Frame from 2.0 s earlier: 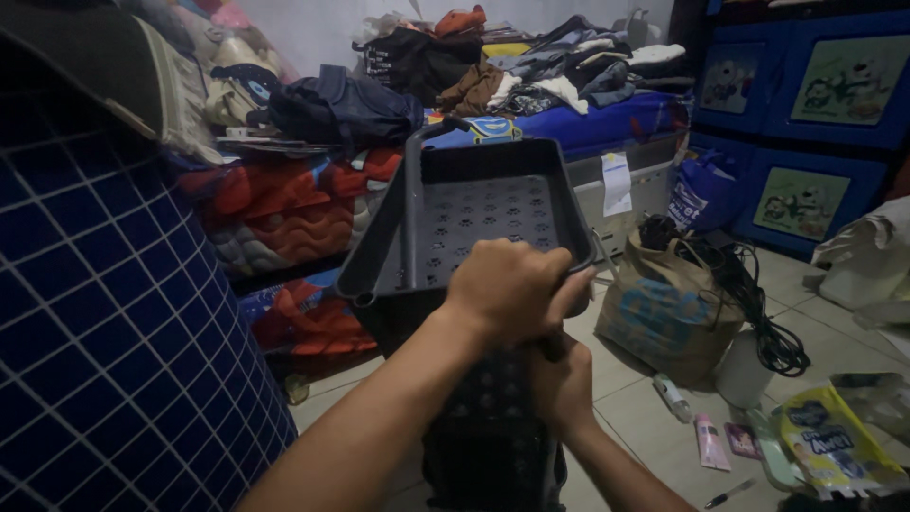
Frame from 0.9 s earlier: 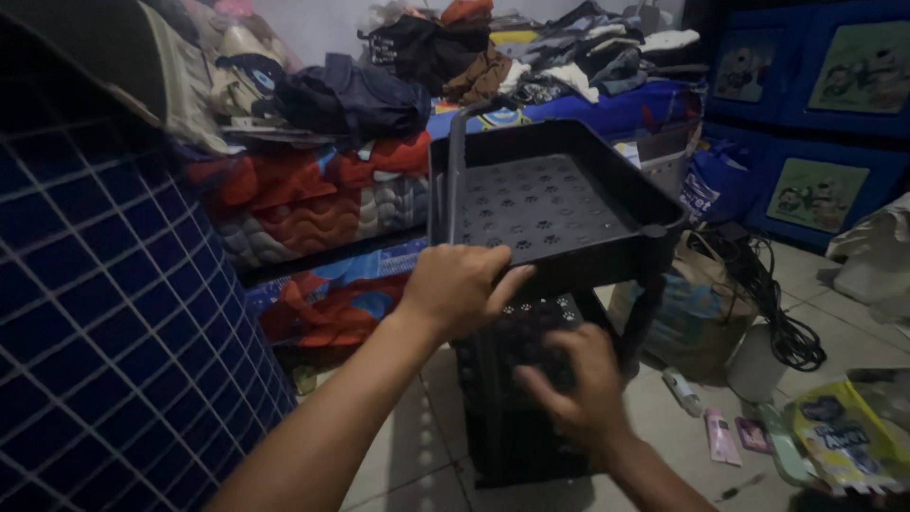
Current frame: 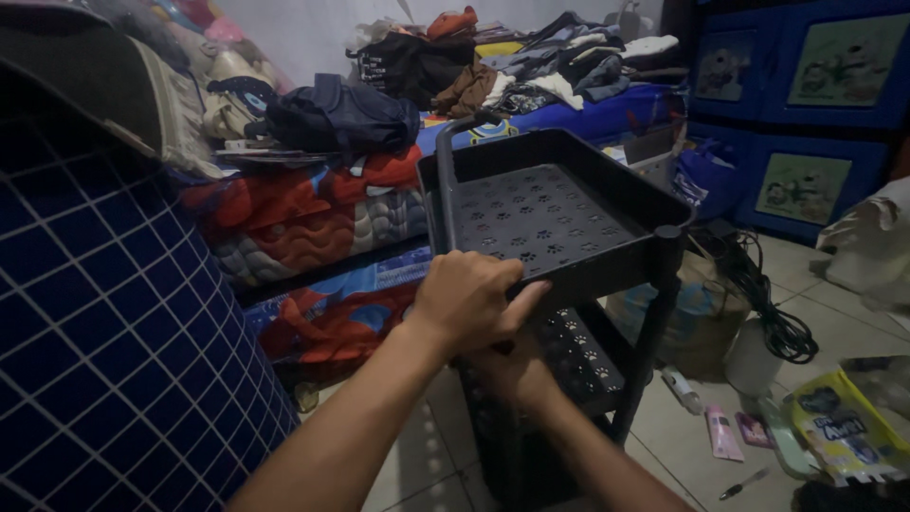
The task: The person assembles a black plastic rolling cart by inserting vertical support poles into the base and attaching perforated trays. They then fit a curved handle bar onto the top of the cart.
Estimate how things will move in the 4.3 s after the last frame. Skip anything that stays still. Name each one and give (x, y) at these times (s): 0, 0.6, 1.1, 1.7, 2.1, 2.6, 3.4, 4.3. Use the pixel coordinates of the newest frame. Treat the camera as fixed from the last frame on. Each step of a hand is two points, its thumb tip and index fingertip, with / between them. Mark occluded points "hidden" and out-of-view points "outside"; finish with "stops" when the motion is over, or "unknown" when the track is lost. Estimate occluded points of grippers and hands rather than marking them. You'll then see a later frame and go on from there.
black perforated tray with curved handle: (547, 213) (581, 213) (554, 202) (573, 161) (658, 129) (786, 148) (643, 411) (630, 419)
black plastic rolling cart frame: (555, 384) (562, 388) (562, 381) (592, 387) (592, 387) (535, 343) (473, 351) (478, 356)
black support pole: (654, 324) (671, 343) (672, 333) (672, 333) (672, 333) (672, 333) (672, 333) (533, 336)
black support pole: (502, 356) (505, 348) (520, 358) (572, 390) (572, 390) (460, 298) (363, 331) (399, 344)
left hand: (545, 288)/(507, 292) (558, 283)/(519, 283) (520, 245)/(476, 259) (567, 261)/(533, 272) (623, 257)/(581, 198) (474, 266)/(465, 293) (381, 306)/(383, 328) (430, 344)/(426, 370)
right hand: (465, 342)/(465, 334) (467, 342)/(470, 333) (522, 330)/(513, 303) (636, 206)/(614, 209) (748, 130)/(711, 152) (878, 159)/(843, 161) (679, 458)/(663, 449) (516, 350)/(530, 352)

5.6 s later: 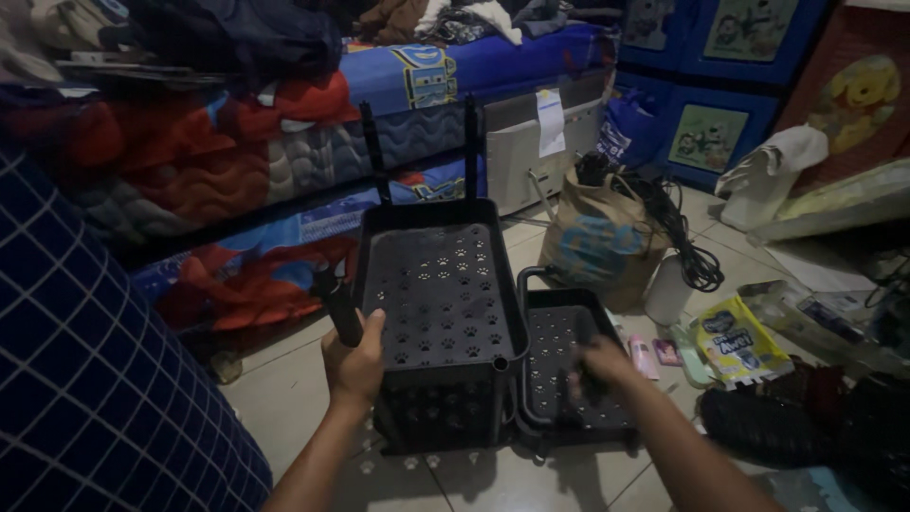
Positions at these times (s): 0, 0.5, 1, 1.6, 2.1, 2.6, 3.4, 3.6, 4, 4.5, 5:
black plastic rolling cart frame: (438, 313) (428, 315) (436, 310) (420, 310) (420, 309) (369, 328) (341, 338) (344, 340) (353, 336) (368, 343) (421, 327)
black support pole: (586, 356) (576, 353) (564, 349) (564, 349) (564, 349) (564, 349) (564, 349) (564, 349) (564, 349) hidden hidden
black support pole: (343, 313) (339, 316) (343, 306) (457, 255) (562, 364) stops
black support pole: (375, 154) (375, 154) (375, 154) (375, 154) (375, 154) (354, 159) (387, 164) (395, 168) (432, 198) (463, 227) (501, 257)
black support pole: (471, 148) (471, 148) (471, 148) (471, 148) (471, 148) (446, 162) (447, 210) (453, 226) (370, 290) (363, 309) (343, 289)
left hand: (377, 313)/(372, 342) (387, 320)/(367, 347) (383, 306)/(374, 336) (490, 285)/(475, 296) (510, 365)/(503, 350) (450, 369)/(430, 327) (412, 346)/(399, 309) (438, 342)/(410, 334) (310, 327)/(316, 361) (310, 330)/(321, 340) (358, 313)/(376, 313)
right hand: (572, 350)/(575, 350) (500, 298)/(498, 300) (445, 376)/(458, 363) (503, 316)/(487, 306) (569, 370)/(593, 363) (509, 373)/(511, 361) (497, 325)/(499, 304) (486, 321)/(497, 286) (451, 326)/(487, 280) (451, 281)/(462, 270) (478, 300)/(497, 298)

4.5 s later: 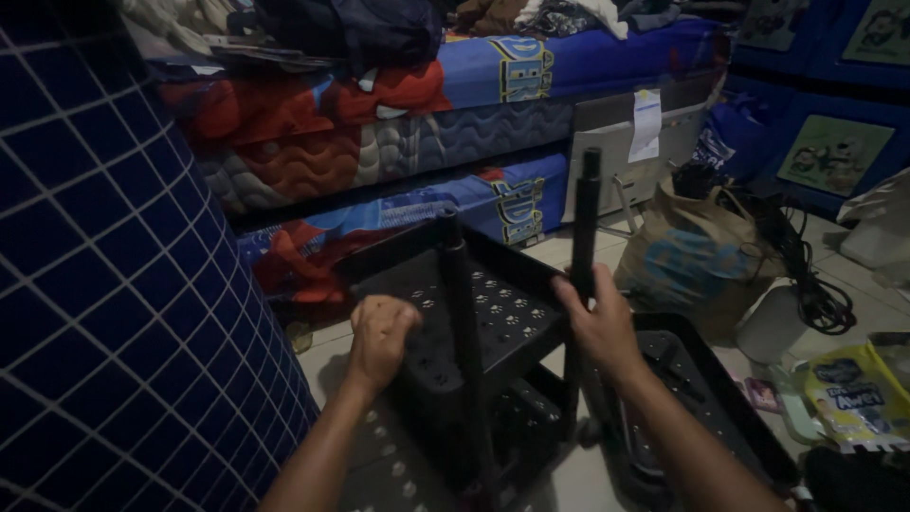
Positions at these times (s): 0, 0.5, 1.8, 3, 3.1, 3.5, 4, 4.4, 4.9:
black plastic rolling cart frame: (462, 334) (529, 327) (534, 322) (548, 334) (551, 330) (545, 331) (536, 331) (545, 329) (562, 325)
black support pole: (586, 228) (643, 265) (660, 252) (676, 377) (673, 411) (673, 411) (673, 411) (673, 411) hidden
black support pole: (459, 299) (454, 276) (472, 268) (487, 276) (489, 277) (479, 276) (426, 225) (532, 260) (681, 394)
left hand: (407, 312)/(414, 323) (471, 303)/(482, 306) (491, 287)/(494, 320) (505, 294)/(502, 329) (512, 297)/(502, 333) (507, 289)/(496, 317) (466, 232)/(472, 259) (563, 283)/(573, 307) (636, 387)/(599, 374)
right hand: (558, 284)/(568, 274) (595, 309)/(614, 309) (615, 263)/(616, 300) (681, 362)/(696, 345) (696, 322)/(692, 313) (507, 368)/(516, 367) (499, 386)/(525, 376) (540, 354)/(536, 317) (695, 422)/(692, 414)

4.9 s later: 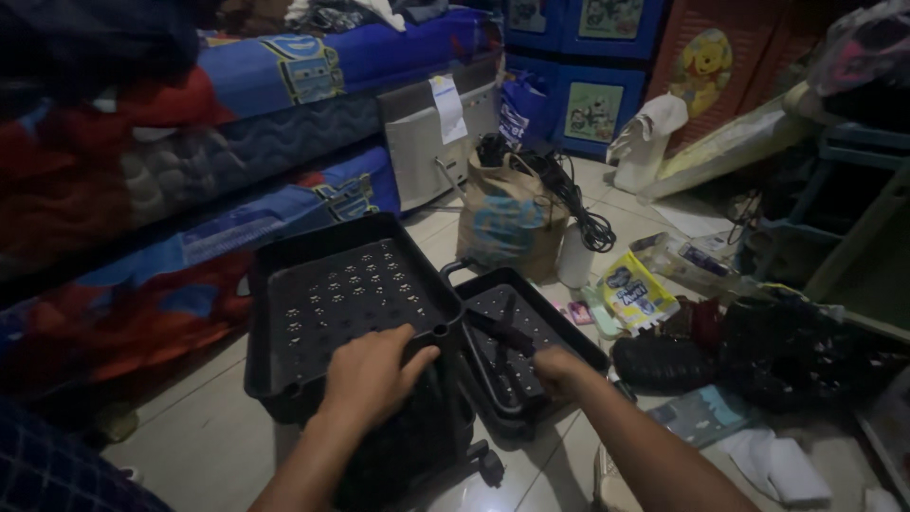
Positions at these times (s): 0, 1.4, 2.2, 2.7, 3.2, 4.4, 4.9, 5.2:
black plastic rolling cart frame: (355, 320) (323, 331) (347, 331) (338, 327) (325, 322) (304, 334) (299, 349) (308, 351)
black support pole: (505, 336) (471, 338) stops
left hand: (434, 352)/(406, 352) (374, 373)/(354, 375) (349, 385)/(314, 382) (363, 357)/(341, 370) (335, 330)/(317, 342) (286, 321)/(271, 337) (285, 367)/(268, 371) (281, 404)/(258, 402)
right hand: (525, 353)/(524, 347) (394, 392)/(394, 386) (442, 346)/(462, 324) (337, 426)/(339, 428) (320, 397)/(319, 408) (285, 422)/(318, 434) (336, 433)/(348, 397) (403, 390)/(433, 355)

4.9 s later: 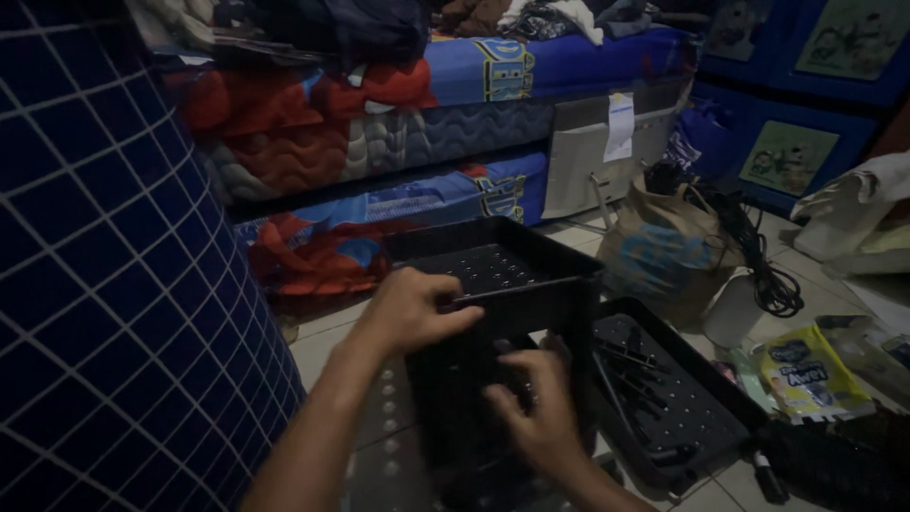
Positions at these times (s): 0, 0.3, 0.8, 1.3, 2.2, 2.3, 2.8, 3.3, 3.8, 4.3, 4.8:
black plastic rolling cart frame: (491, 306) (494, 310) (457, 310) (443, 306) (458, 304) (458, 303) (460, 301) (481, 302) (471, 304) (466, 294) (470, 295)
left hand: (477, 316)/(458, 315) (463, 346)/(443, 339) (585, 336)/(540, 332) (562, 297)/(527, 316) (566, 293)/(533, 313) (569, 300)/(534, 318) (550, 293)/(523, 312) (539, 355)/(503, 346) (533, 352)/(496, 340) (458, 326)/(445, 287) (530, 373)/(488, 360)
right hand: (491, 391)/(507, 364) (547, 378)/(583, 357) (503, 383)/(506, 393) (494, 377)/(488, 358) (494, 374)/(494, 368) (493, 383)/(513, 395) (489, 390)/(514, 400) (493, 424)/(490, 393) (561, 275)/(606, 262) (590, 295)/(611, 286) (538, 417)/(557, 382)

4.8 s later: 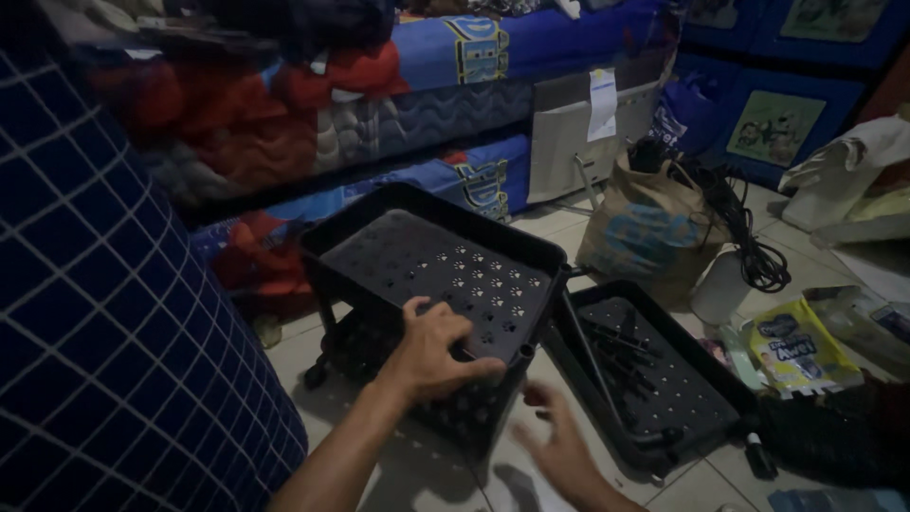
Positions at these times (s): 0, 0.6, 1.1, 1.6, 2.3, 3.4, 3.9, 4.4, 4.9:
black plastic rolling cart frame: (438, 292) (449, 279) (466, 275) (485, 277) (487, 273) (483, 274) (462, 277) (459, 292) (422, 287)
left hand: (502, 372)/(460, 359) (523, 338)/(487, 329) (498, 286)/(470, 300) (493, 288)/(463, 304) (498, 287)/(466, 298) (496, 288)/(465, 299) (448, 320)/(417, 320) (537, 385)/(509, 363) (550, 297)/(523, 312)
right hand: (518, 414)/(537, 377) (457, 396)/(461, 368) (439, 382)/(434, 366) (418, 379)/(426, 385) (421, 359)/(421, 363) (418, 395)/(423, 395) (500, 398)/(539, 365) (503, 389)/(501, 378) (488, 374)/(477, 338)

